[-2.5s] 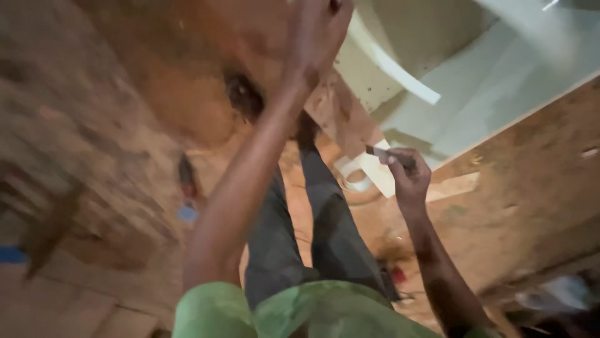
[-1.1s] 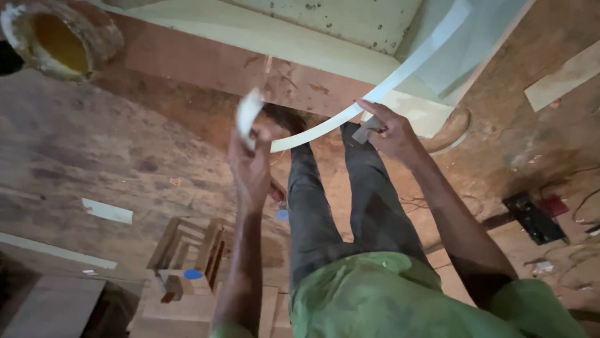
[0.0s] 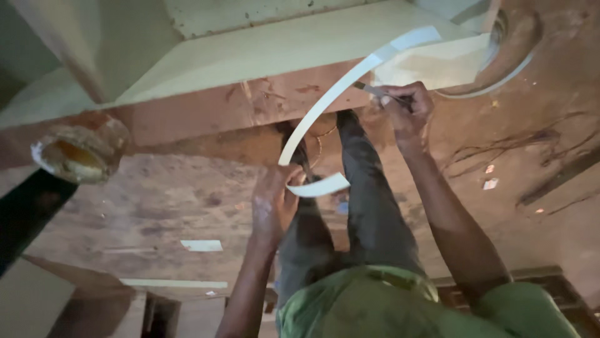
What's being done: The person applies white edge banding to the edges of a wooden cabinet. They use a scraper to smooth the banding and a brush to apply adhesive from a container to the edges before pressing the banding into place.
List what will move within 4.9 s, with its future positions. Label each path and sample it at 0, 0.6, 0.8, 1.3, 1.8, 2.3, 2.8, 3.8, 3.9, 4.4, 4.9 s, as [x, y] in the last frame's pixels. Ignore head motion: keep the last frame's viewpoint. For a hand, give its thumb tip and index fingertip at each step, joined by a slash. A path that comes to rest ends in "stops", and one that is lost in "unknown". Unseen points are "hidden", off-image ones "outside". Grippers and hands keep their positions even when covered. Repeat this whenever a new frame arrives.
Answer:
white edge banding strip: [317, 109] [323, 98] [324, 97] [327, 98] [327, 109] [327, 111] [319, 103] [316, 93] [316, 93] [322, 81] [325, 78]
small flat glue scraper: [375, 91] [381, 97] [375, 94] [355, 87] [348, 99] [375, 132] [353, 113] [339, 105] [330, 113] [353, 94] [349, 89]
left hand: [302, 180]/[299, 170] [310, 176]/[306, 168] [307, 175]/[304, 166] [312, 176]/[307, 168] [307, 177]/[302, 168] [304, 182]/[300, 172] [296, 175]/[293, 164] [293, 169]/[288, 158] [292, 169]/[287, 158] [303, 156]/[300, 142] [305, 150]/[304, 138]
right hand: [387, 97]/[394, 92] [398, 108]/[394, 96] [389, 112]/[387, 98] [360, 112]/[357, 95] [346, 120]/[346, 105] [375, 140]/[379, 128] [354, 112]/[357, 106] [341, 105]/[338, 91] [334, 116]/[330, 100] [354, 100]/[356, 91] [351, 94]/[349, 82]

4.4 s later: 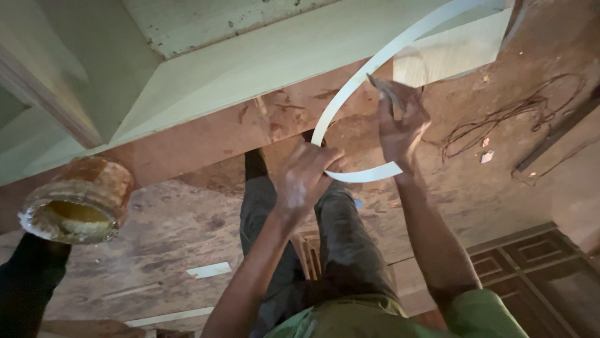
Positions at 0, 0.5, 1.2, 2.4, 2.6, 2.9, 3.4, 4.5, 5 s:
white edge banding strip: [356, 81] [359, 77] [371, 68] [385, 57] [385, 56] [387, 52] [394, 43] [401, 39] [402, 36]
small flat glue scraper: [382, 89] [379, 84] [364, 101] [364, 94] [362, 102] [350, 113] [374, 85] [364, 113] [378, 93]
left hand: [343, 166]/[339, 152] [343, 159]/[343, 146] [344, 153]/[341, 141] [315, 147]/[311, 136] [320, 139]/[316, 128] [329, 122]/[325, 112] [330, 119]/[325, 108] [311, 130]/[313, 122] [313, 132]/[314, 123]
right hand: [383, 95]/[386, 86] [381, 89]/[380, 77] [369, 104]/[364, 94] [364, 97]/[364, 86] [358, 103]/[358, 93] [348, 114]/[349, 102] [373, 87]/[368, 74] [357, 103]/[354, 93] [385, 98]/[385, 83]

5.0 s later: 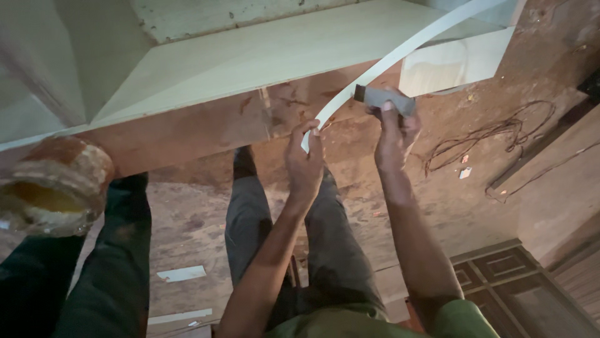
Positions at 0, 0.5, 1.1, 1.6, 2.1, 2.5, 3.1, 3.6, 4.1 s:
white edge banding strip: [411, 44] [411, 50] [427, 48] [417, 40] [404, 39] [416, 37] [396, 35] [327, 83] [320, 72]
small flat glue scraper: [382, 99] [358, 109] [373, 118] [341, 124] [339, 125] [360, 107] [392, 97] [110, 237] [13, 285]
left hand: [316, 133]/[317, 124] [315, 132]/[319, 123] [310, 127]/[315, 119] [313, 128]/[315, 119] [311, 126]/[313, 116] [313, 129]/[308, 120] [308, 128]/[306, 122] [309, 130]/[305, 124] [292, 137]/[284, 128]
right hand: [389, 104]/[389, 89] [365, 119]/[358, 107] [372, 123]/[372, 111] [347, 121]/[345, 110] [345, 120]/[345, 109] [359, 106]/[359, 91] [383, 104]/[387, 93] [164, 234]/[111, 242] [49, 275]/[2, 294]

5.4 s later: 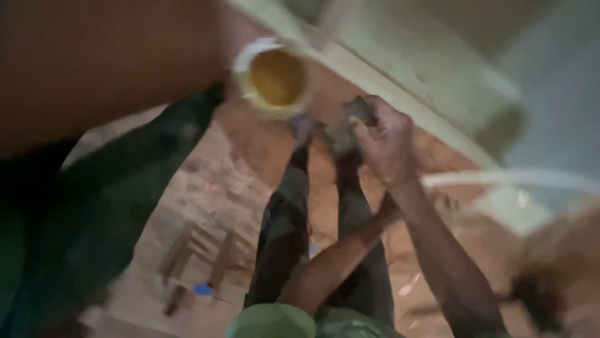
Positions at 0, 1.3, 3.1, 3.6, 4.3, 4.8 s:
white edge banding strip: [516, 177] [512, 180] hidden [555, 333] [556, 333] outside
small flat glue scraper: [347, 127] [454, 184] [504, 212] [488, 211] stops
right hand: [355, 121]/[350, 104] [451, 203]/[453, 191] [500, 211]/[514, 210] [488, 200]/[499, 197] [493, 193]/[502, 191] [475, 195]/[486, 189]

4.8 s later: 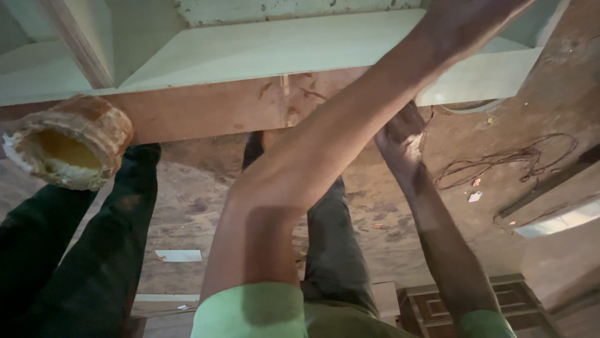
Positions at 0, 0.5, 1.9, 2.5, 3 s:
white edge banding strip: [561, 221] [562, 212] [555, 204] [551, 178] outside
small flat glue scraper: [403, 116] [402, 119] hidden [387, 144] [446, 122]
left hand: outside/[522, 3] outside outside outside outside
right hand: [378, 108]/[379, 95] [392, 105]/[395, 95] [349, 136]/[349, 122] [378, 143]/[380, 135] [454, 127]/[448, 121]

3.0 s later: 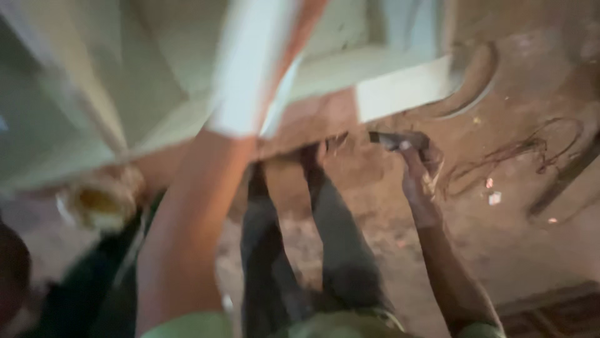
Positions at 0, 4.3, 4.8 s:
white edge banding strip: [253, 61] hidden [234, 29]
small flat glue scraper: [396, 140] [437, 9] outside
right hand: [403, 143]/[398, 138] [436, 16]/[439, 16] [437, 4]/outside

